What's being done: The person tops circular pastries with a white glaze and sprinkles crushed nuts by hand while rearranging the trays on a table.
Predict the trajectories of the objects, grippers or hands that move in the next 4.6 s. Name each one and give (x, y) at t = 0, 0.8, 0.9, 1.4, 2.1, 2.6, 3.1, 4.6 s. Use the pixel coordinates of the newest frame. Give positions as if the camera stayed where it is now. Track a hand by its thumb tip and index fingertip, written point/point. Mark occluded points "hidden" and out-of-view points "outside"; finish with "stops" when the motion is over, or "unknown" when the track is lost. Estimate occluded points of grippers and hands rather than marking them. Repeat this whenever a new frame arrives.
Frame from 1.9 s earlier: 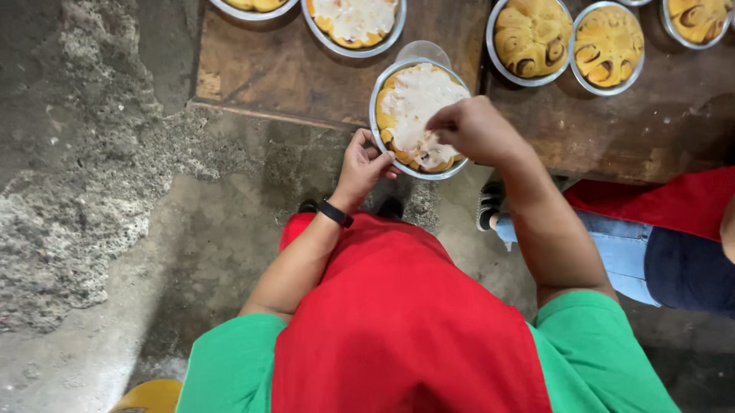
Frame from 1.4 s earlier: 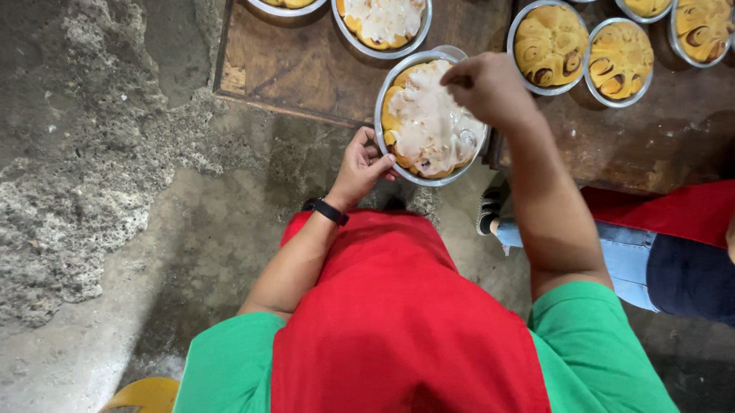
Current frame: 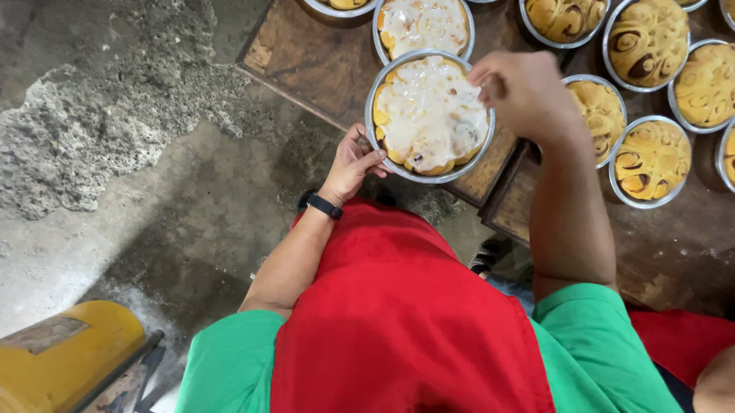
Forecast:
round metal pan of glazed rolls: (430, 116) (376, 98) (368, 99) (372, 102) (390, 101) (393, 102) (389, 101) (367, 88)
left hand: (383, 151)/(373, 137) (352, 143)/(340, 132) (347, 142)/(332, 132) (350, 145)/(338, 135) (364, 139)/(352, 131) (359, 145)/(348, 131) (348, 141)/(339, 130) (326, 126)/(320, 113)
right hand: (496, 81)/(471, 85) (468, 119)/(461, 114) (456, 135)/(453, 129) (450, 126)/(450, 119) (390, 106)/(383, 96) (410, 47)/(399, 37) (445, 58)/(423, 61) (404, 39)/(393, 32)

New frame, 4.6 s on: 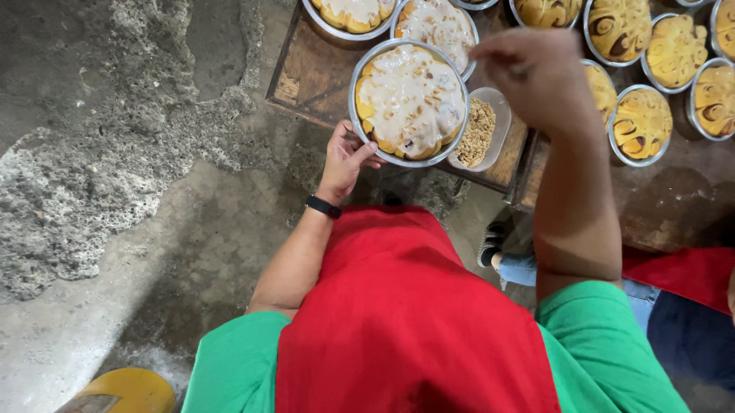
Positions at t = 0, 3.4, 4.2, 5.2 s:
round metal pan of unglazed rolls: hidden outside (597, 119) (540, 171)
right hand: (487, 56)/(477, 51) (688, 64)/(688, 65) (578, 186)/(584, 186) (533, 200)/(541, 196)

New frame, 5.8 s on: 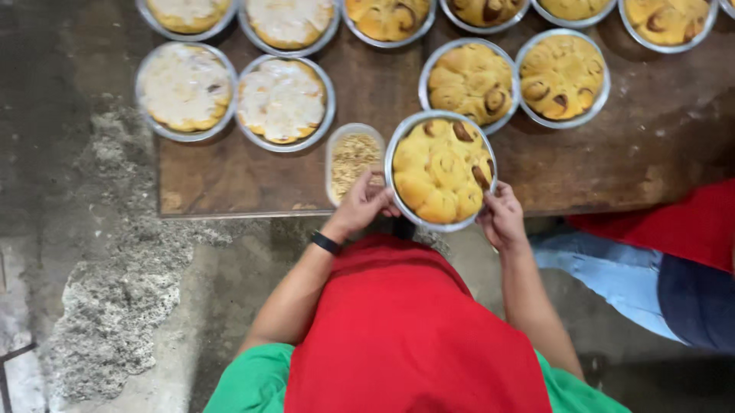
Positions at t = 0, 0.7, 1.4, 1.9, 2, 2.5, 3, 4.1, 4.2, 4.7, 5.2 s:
clear plastic tub of crushed nuts: (354, 164) (354, 164) (354, 164) (355, 168) (354, 174) (372, 157) (365, 147) stops
round metal pan of unglazed rolls: (441, 170) (647, 104) (691, 106) stops
left hand: (387, 193)/(387, 175) (280, 223)/(244, 203) (284, 222)/(255, 203) (270, 220)/(258, 206) (269, 222)/(258, 206) (267, 217)/(257, 208) (297, 182)/(285, 164) (268, 204)/(262, 177) (267, 206)/(263, 178) (266, 209)/(265, 181) (400, 226)/(408, 216)
right hand: (487, 192)/(489, 180) (637, 136)/(636, 135) (526, 139)/(532, 131) (390, 181)/(395, 168) (390, 188)/(395, 176) (409, 165)/(414, 153) (364, 166)/(368, 140) (377, 163)/(380, 158) (383, 155)/(386, 151) (400, 157)/(396, 155) (506, 181)/(506, 176)

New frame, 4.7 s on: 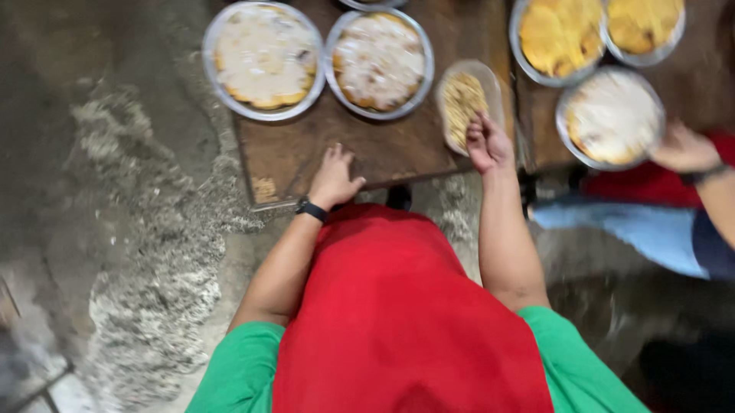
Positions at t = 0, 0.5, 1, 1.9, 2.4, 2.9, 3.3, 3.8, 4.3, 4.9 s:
round metal pan of glazed rolls: (610, 118) (610, 118) (591, 108) (545, 124) (462, 146) (485, 135) (499, 114) (477, 133) (456, 136) (420, 106)
left hand: (364, 184)/(354, 155) (502, 179)/(506, 168) (538, 141)/(530, 135) (487, 152)/(481, 142) (422, 171)/(416, 162) (438, 162)/(431, 151) (455, 147)/(446, 140) (434, 158)/(425, 154) (419, 163)/(411, 159) (387, 149)/(377, 146)
right hand: (488, 110)/(482, 109) (598, 120)/(597, 114) (600, 110)/(596, 105) (571, 127)/(563, 118) (508, 128)/(499, 119) (510, 87)/(498, 80) (517, 98)/(492, 95) (517, 102)/(497, 98) (503, 96)/(490, 80) (460, 130)/(458, 122)

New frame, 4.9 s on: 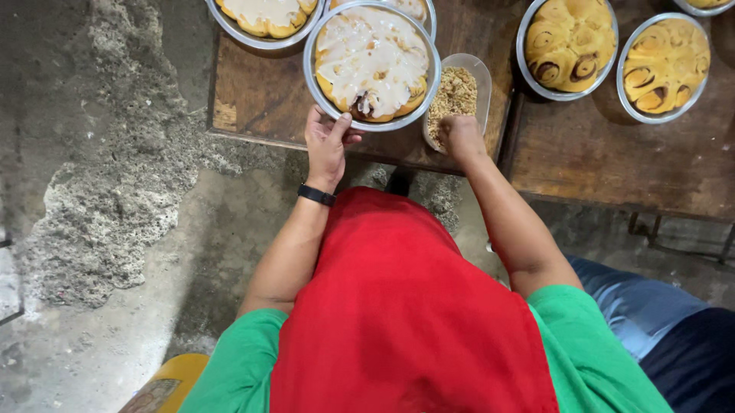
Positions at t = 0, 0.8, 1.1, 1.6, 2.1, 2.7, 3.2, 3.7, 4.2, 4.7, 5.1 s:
round metal pan of glazed rolls: (372, 65) (388, 98) (398, 108) (391, 97) (367, 90) (153, 44) outside outside outside outside outside
left hand: (348, 114)/(339, 108) (349, 136)/(343, 127) (357, 143)/(351, 136) (356, 135)/(348, 129) (334, 139)/(327, 129) (132, 103)/(124, 93) outside outside outside outside outside
right hand: (441, 133)/(442, 124) (429, 82)/(428, 75) (408, 77)/(409, 72) (420, 81)/(416, 68) (483, 80)/(481, 72) (427, 77)/(450, 54) outside outside outside outside outside

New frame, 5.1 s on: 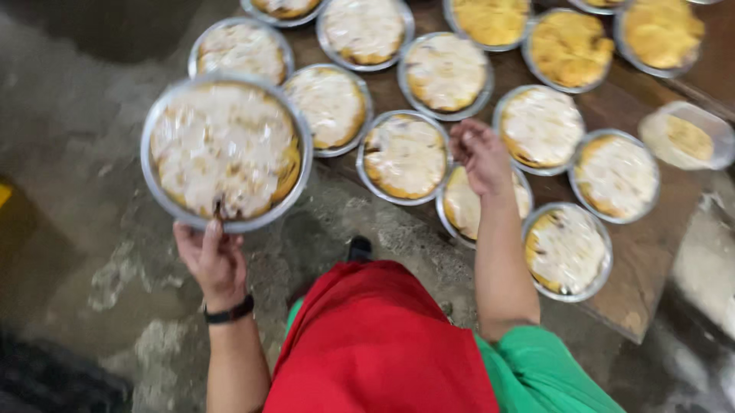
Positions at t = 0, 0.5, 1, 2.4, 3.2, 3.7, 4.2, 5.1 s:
round metal pan of glazed rolls: (226, 151) (137, 52) outside outside hidden hidden hidden hidden
round metal pan of unglazed rolls: hidden hidden outside (590, 265) outside outside outside outside
left hand: (213, 221)/(194, 212) (127, 129)/(110, 121) (87, 14)/(73, 7) outside (564, 359)/(585, 346) (699, 356)/(708, 339) (645, 251)/(643, 222) (673, 225)/(641, 207)
right hand: (463, 134)/(461, 124) (379, 19)/(380, 12) outside (546, 361)/(550, 354) outside outside outside outside

